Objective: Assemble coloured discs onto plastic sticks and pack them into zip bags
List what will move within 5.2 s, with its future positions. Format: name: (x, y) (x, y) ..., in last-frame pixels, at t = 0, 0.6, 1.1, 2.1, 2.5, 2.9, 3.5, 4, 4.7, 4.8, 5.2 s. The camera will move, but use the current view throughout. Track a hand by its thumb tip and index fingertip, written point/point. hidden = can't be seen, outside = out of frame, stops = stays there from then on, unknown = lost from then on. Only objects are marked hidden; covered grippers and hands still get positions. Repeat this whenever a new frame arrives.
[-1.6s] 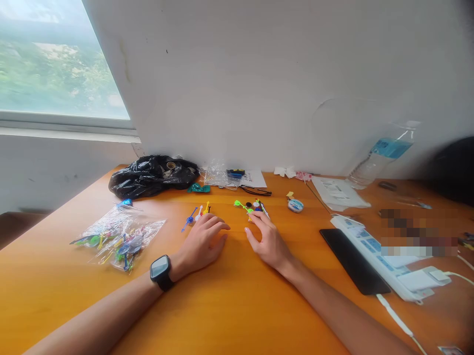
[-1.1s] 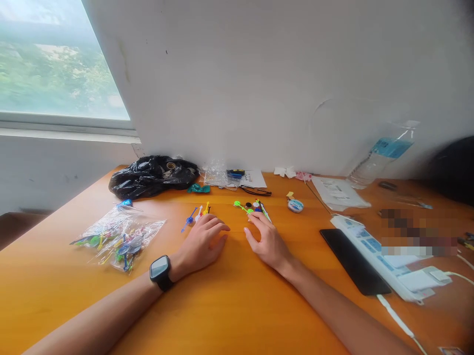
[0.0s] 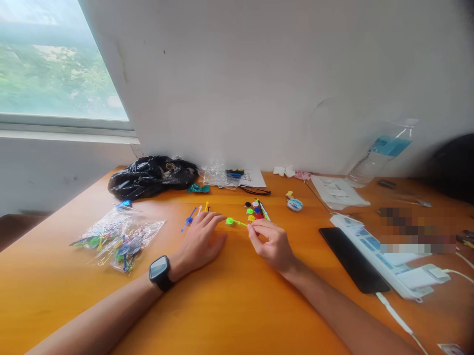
green plastic stick with green disc: (236, 223) (236, 237) (232, 242) (233, 242) (234, 243) (237, 245) (233, 244) stops
left hand: (224, 234)/(229, 221) (231, 246)/(236, 237) (228, 240)/(232, 242) (227, 242)/(233, 245) (229, 246)/(232, 249) (236, 252)/(234, 251) (232, 249)/(236, 232) (222, 228)/(221, 217) (209, 219)/(211, 209) (208, 218)/(210, 208) (212, 220)/(217, 209)
right hand: (251, 227)/(252, 241) (250, 229)/(258, 247) (242, 238)/(241, 240) (243, 243)/(240, 248) (243, 246)/(241, 251) (243, 246)/(243, 253) (245, 228)/(244, 226) (253, 220)/(250, 232) (247, 227)/(245, 231) (244, 234)/(241, 229) (236, 253)/(227, 234)

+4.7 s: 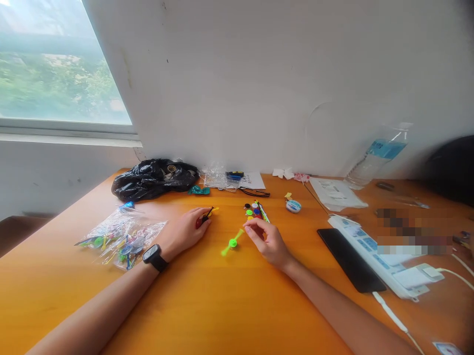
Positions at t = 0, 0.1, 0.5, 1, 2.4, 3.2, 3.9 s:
green plastic stick with green disc: (233, 243) (233, 243) (233, 243) (228, 250) (237, 255) stops
bunch of red, white, yellow and black sticks with discs: (207, 216) (206, 215) (207, 217) (215, 225) (227, 249) stops
left hand: (210, 220)/(212, 211) (209, 219)/(211, 209) (213, 221)/(218, 210) (219, 231)/(227, 220) (230, 264)/(235, 237) (230, 262)/(230, 245) (208, 207)/(211, 205)
right hand: (247, 227)/(245, 231) (244, 234)/(241, 230) (236, 253)/(227, 234) (237, 249)/(227, 247) (233, 261)/(228, 242) (237, 263)/(236, 245) (249, 239)/(244, 228)

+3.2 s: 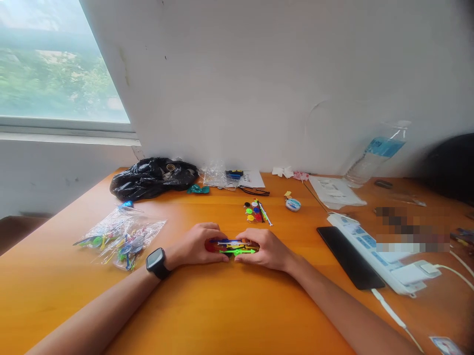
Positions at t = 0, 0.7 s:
left hand: (230, 261)/(229, 244) (207, 206)/(210, 204)
right hand: (237, 261)/(236, 243) (248, 238)/(243, 227)

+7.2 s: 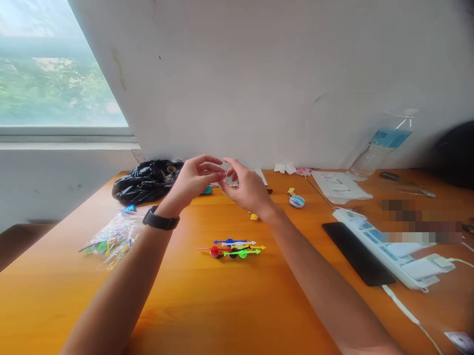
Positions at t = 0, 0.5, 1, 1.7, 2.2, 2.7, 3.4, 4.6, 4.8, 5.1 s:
clear zip bag: (226, 176) (224, 175) (227, 177) (231, 187) (227, 180) (236, 183) (228, 186) (235, 163) (231, 160) (231, 159)
left hand: (227, 176)/(223, 166) (225, 172)/(223, 169) (216, 176)/(220, 172) (227, 208)/(235, 168) (222, 192)/(229, 156) (234, 197)/(245, 161) (222, 206)/(230, 177) (213, 164)/(216, 167) (212, 162)/(211, 167) (212, 163)/(210, 169)
right hand: (222, 181)/(222, 161) (222, 179)/(221, 163) (242, 173)/(233, 171) (238, 171)/(231, 173) (231, 168)/(244, 145) (237, 161)/(236, 147) (239, 205)/(229, 167) (253, 149)/(260, 156) (253, 148)/(261, 155) (258, 145)/(265, 154)

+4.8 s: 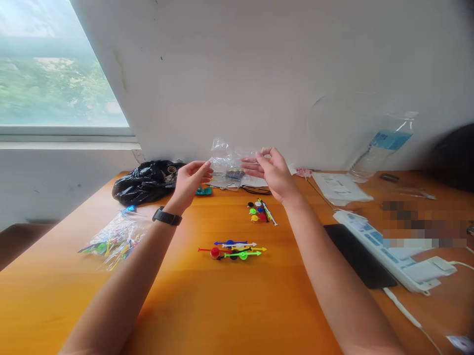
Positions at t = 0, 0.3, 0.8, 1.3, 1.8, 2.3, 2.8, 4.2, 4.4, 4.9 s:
clear zip bag: (232, 161) (231, 160) (230, 157) (220, 176) (219, 174) (222, 178) (223, 182) (214, 178) (217, 183) (229, 203)
left hand: (212, 163)/(211, 167) (213, 163)/(211, 170) (208, 160)/(207, 167) (203, 151)/(220, 157) (206, 154)/(221, 157) (203, 153)/(215, 157) (211, 151)/(220, 162) (180, 151)/(201, 161) (189, 167)/(214, 171) (219, 210)/(251, 196)
right hand: (254, 150)/(261, 156) (259, 146)/(265, 155) (279, 136)/(247, 155) (236, 183)/(206, 165) (233, 181)/(204, 156) (226, 190)/(199, 158) (203, 214)/(201, 167) (236, 174)/(235, 177) (234, 177)/(232, 181) (232, 176)/(227, 173)

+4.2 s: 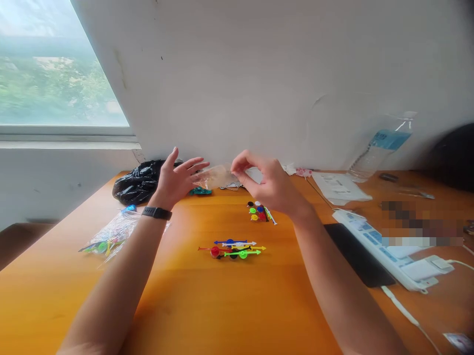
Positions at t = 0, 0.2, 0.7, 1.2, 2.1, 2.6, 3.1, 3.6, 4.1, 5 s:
blue plastic stick with blue disc: (230, 242) (230, 242) (230, 242) (230, 242) (227, 225) (242, 173) (232, 190) (228, 195) (234, 210) (227, 209)
clear zip bag: (215, 177) (217, 183) (230, 203) (212, 184) (220, 183) (229, 183) (231, 194) (234, 186) (238, 201) (240, 194)
left hand: (181, 151)/(201, 161) (190, 167)/(215, 171) (219, 210)/(251, 195) (211, 194)/(220, 174) (220, 200)/(224, 170) (230, 199)/(231, 169) (239, 203)/(243, 173) (239, 198)/(239, 170) (240, 206)/(243, 182) (232, 218)/(231, 210)
right hand: (237, 174)/(235, 177) (235, 177)/(232, 181) (233, 176)/(227, 173) (238, 218)/(240, 219) (234, 231)/(237, 227) (250, 170)/(250, 175) (245, 186)/(240, 195) (237, 183)/(238, 186) (242, 187)/(254, 189) (257, 185)/(250, 177)

